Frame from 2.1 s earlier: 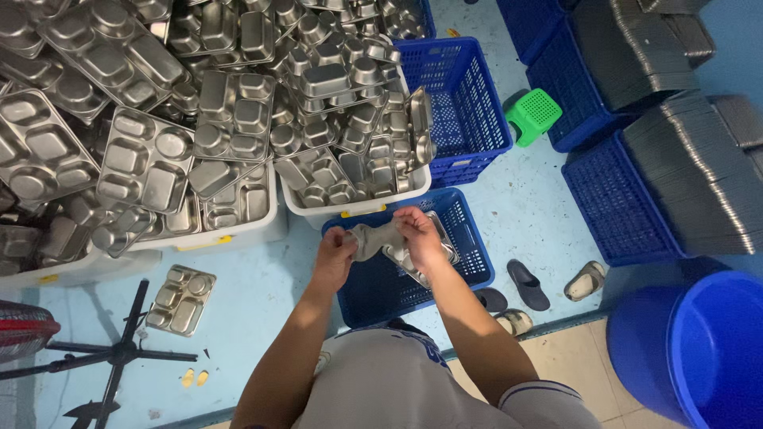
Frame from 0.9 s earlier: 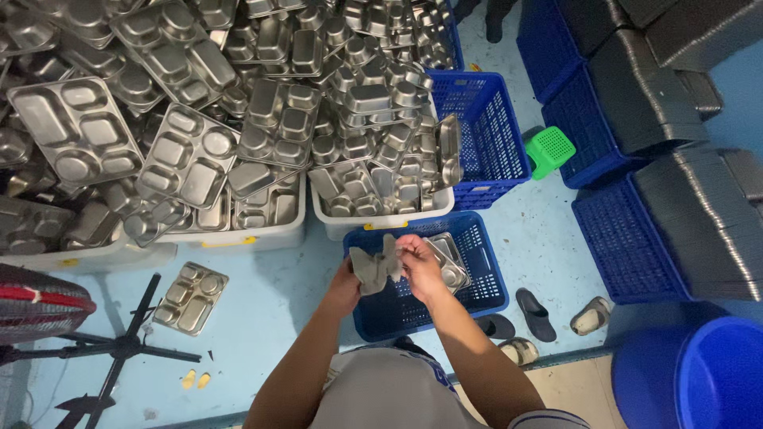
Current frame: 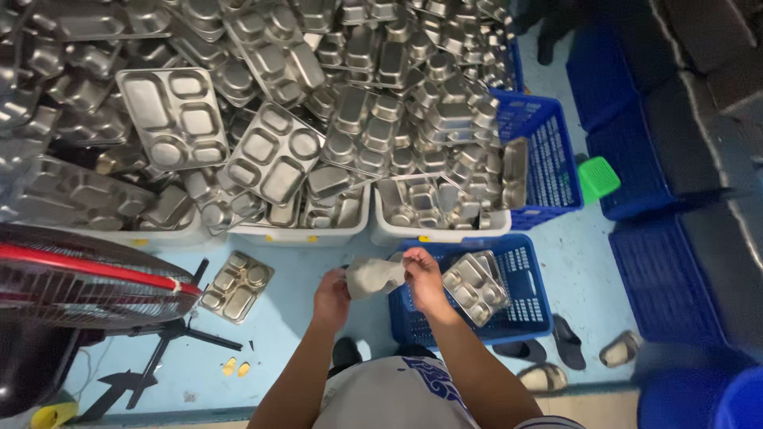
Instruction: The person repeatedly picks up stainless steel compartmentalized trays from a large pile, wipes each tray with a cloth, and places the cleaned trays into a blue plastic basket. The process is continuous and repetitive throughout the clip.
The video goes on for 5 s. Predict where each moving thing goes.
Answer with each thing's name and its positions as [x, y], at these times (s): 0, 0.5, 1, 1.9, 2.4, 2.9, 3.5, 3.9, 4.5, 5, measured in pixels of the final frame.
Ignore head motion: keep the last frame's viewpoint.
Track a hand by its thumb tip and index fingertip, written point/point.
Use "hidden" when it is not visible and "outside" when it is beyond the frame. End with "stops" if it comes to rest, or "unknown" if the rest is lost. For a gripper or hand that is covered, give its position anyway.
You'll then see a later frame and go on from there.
grey wiping cloth: [374, 276] [375, 250] [394, 186] [418, 170] [408, 61] [385, 113] [397, 141] [413, 111] [409, 98] [405, 114]
steel compartment tray: [364, 131] [364, 131] [364, 131] [369, 120] [393, 96] [395, 81] [383, 50] [392, 81] [385, 69] [394, 83]
left hand: [337, 274]/[342, 269] [351, 242]/[351, 230] [367, 196]/[360, 187] [334, 159]/[337, 158] [364, 136]/[369, 147] [364, 127]/[369, 128] [338, 100]/[344, 104] [347, 123]/[356, 131] [337, 110]/[346, 111] [354, 121]/[362, 130]
right hand: [406, 262]/[408, 256] [401, 222]/[405, 216] [403, 186]/[399, 189] [412, 174]/[410, 181] [397, 78]/[415, 56] [375, 139]/[380, 105] [389, 158]/[397, 135] [409, 117]/[408, 106] [399, 135]/[391, 113] [395, 126]/[407, 99]

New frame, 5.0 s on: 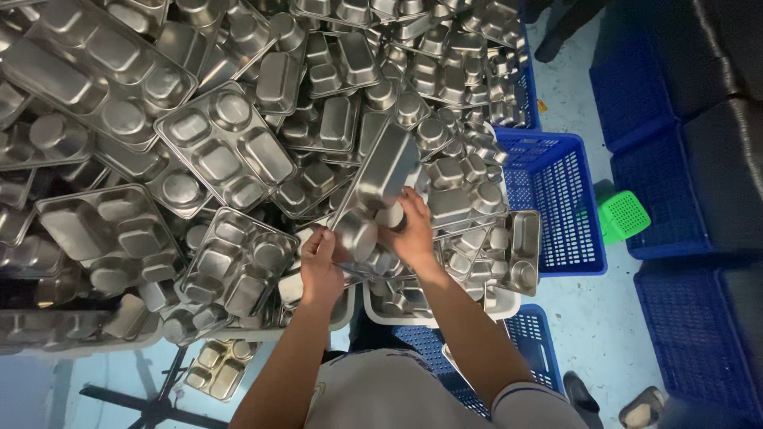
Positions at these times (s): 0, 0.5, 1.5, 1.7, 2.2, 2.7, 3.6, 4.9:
grey wiping cloth: [392, 214] [407, 223] [400, 262] [409, 218] [468, 223] [410, 356] outside outside
steel compartment tray: [376, 200] [376, 215] [339, 190] [368, 213] [394, 243] [351, 299] [380, 312] [385, 355]
left hand: [326, 232]/[336, 241] [318, 237]/[328, 244] [271, 246]/[290, 233] [278, 263]/[299, 255] [310, 304]/[312, 316] outside outside/[312, 394] outside/[341, 426]
right hand: [380, 229]/[395, 196] [417, 200]/[422, 194] [404, 250]/[414, 231] [412, 228]/[417, 209] [487, 232]/[459, 210] [457, 313]/[425, 296] outside/[408, 412] outside

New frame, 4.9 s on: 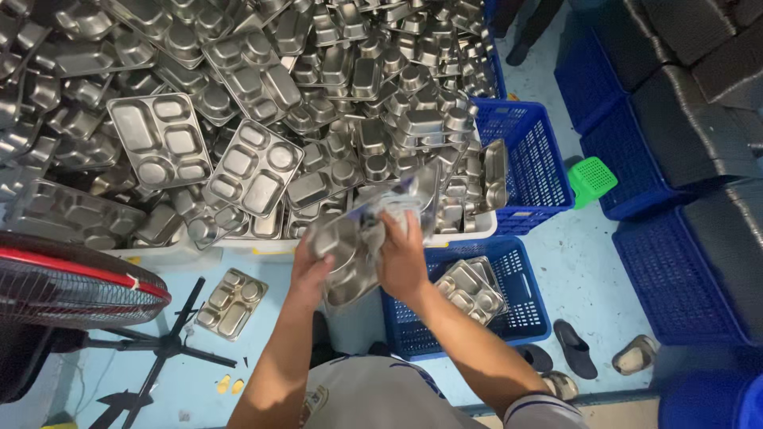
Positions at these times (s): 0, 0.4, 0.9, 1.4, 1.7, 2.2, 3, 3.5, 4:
grey wiping cloth: [391, 217] [344, 239] [406, 282] [486, 343] [512, 337] [499, 333] [433, 250] [347, 230] [312, 227]
steel compartment tray: [370, 236] [389, 230] [379, 204] [451, 285] [450, 296] [462, 288] stops
left hand: [328, 261]/[327, 226] [324, 238]/[335, 225] [345, 211]/[356, 205] [422, 265]/[420, 260] [452, 295]/[443, 280] [464, 315]/[440, 297] [426, 249]/[430, 239] [343, 247]/[327, 208] [301, 240]/[294, 232]
right hand: [381, 242]/[378, 222] [328, 283]/[340, 249] [418, 274]/[420, 268] [504, 334]/[504, 328] [495, 331]/[498, 333] [504, 339]/[504, 345] [451, 302]/[452, 286] [360, 247]/[364, 248] [328, 215]/[330, 217]

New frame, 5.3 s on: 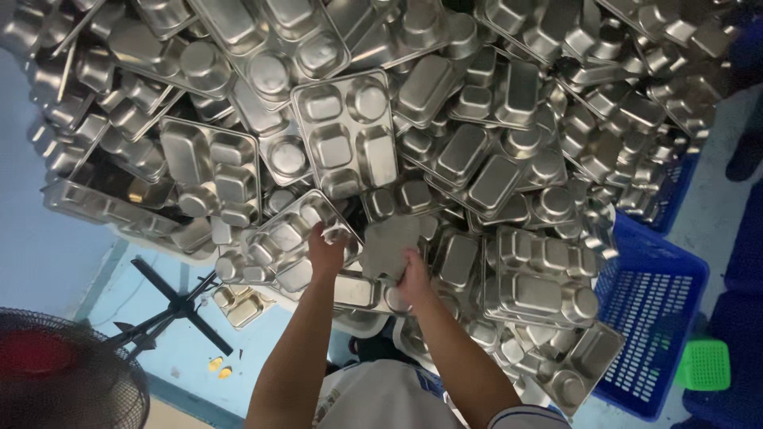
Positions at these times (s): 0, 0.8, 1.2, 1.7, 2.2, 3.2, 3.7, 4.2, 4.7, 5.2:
grey wiping cloth: [393, 244] [400, 253] [373, 254] [374, 237] [400, 174] [483, 275] [481, 276] [418, 271] [439, 199] [435, 317]
steel compartment tray: [269, 36] [278, 38] [285, 48] [243, 36] [359, 99] [383, 194] [373, 197] [372, 204] [397, 236] [384, 219]
left hand: [344, 233]/[318, 220] [282, 130]/[281, 127] [283, 122]/[283, 117] [239, 118]/[250, 124] [296, 178]/[302, 183] [282, 216]/[308, 188] [289, 216]/[311, 198] [300, 230]/[310, 206] [304, 264]/[323, 223] [316, 217]/[340, 202]
right hand: [408, 247]/[392, 241] [414, 261]/[401, 253] [394, 261]/[384, 255] [392, 238]/[382, 231] [409, 182]/[401, 172] [513, 254]/[497, 239] [502, 286]/[495, 262] [474, 273]/[451, 251] [424, 209]/[447, 189] [442, 318]/[447, 301]

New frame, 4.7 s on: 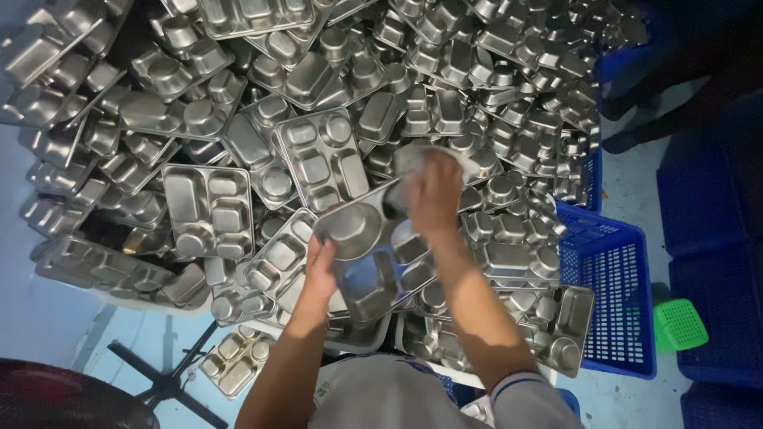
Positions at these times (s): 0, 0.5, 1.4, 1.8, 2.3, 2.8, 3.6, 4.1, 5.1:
grey wiping cloth: [417, 169] [437, 286] outside outside outside outside [426, 353] [382, 274] [381, 286]
steel compartment tray: [387, 238] [372, 230] [450, 388] outside [444, 384] stops
steel compartment tray: [323, 161] [323, 161] [323, 161] [323, 161] [323, 161] [323, 161] [323, 161] [323, 161] [336, 138]
left hand: [325, 238]/[332, 212] [326, 207]/[340, 197] [456, 368]/[458, 358] outside outside/[474, 425] outside [418, 342]/[413, 322] [359, 256]/[353, 246] [310, 166]/[311, 168]
right hand: [408, 179]/[421, 161] [442, 283]/[444, 271] outside outside outside outside [451, 357]/[461, 350] [403, 276]/[397, 271] [397, 283]/[390, 281]

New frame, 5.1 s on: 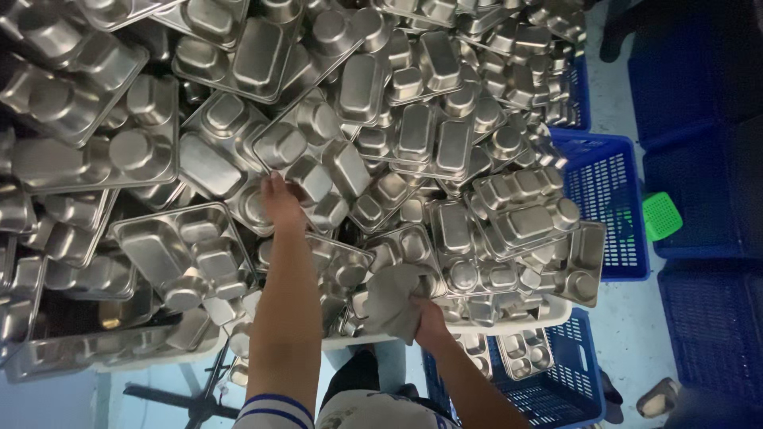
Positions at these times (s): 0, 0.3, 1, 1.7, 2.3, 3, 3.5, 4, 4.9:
grey wiping cloth: [395, 302] [395, 299] [403, 242] [420, 308] outside [640, 369] outside outside outside
steel compartment tray: [310, 161] [309, 145] [412, 191] [387, 290] [484, 416] outside outside outside outside
left hand: [276, 175]/[278, 174] [274, 172]/[281, 178] [363, 244]/[362, 216] [336, 300]/[361, 254] [426, 411]/[423, 341] outside outside/[421, 393] [347, 424]/[368, 359] [353, 422]/[381, 374]
right hand: [413, 296]/[403, 292] [413, 295]/[404, 292] [418, 223]/[404, 210] [421, 311]/[436, 273] outside/[492, 403] [651, 403]/[624, 347] outside [490, 398]/[479, 377] outside/[617, 394]

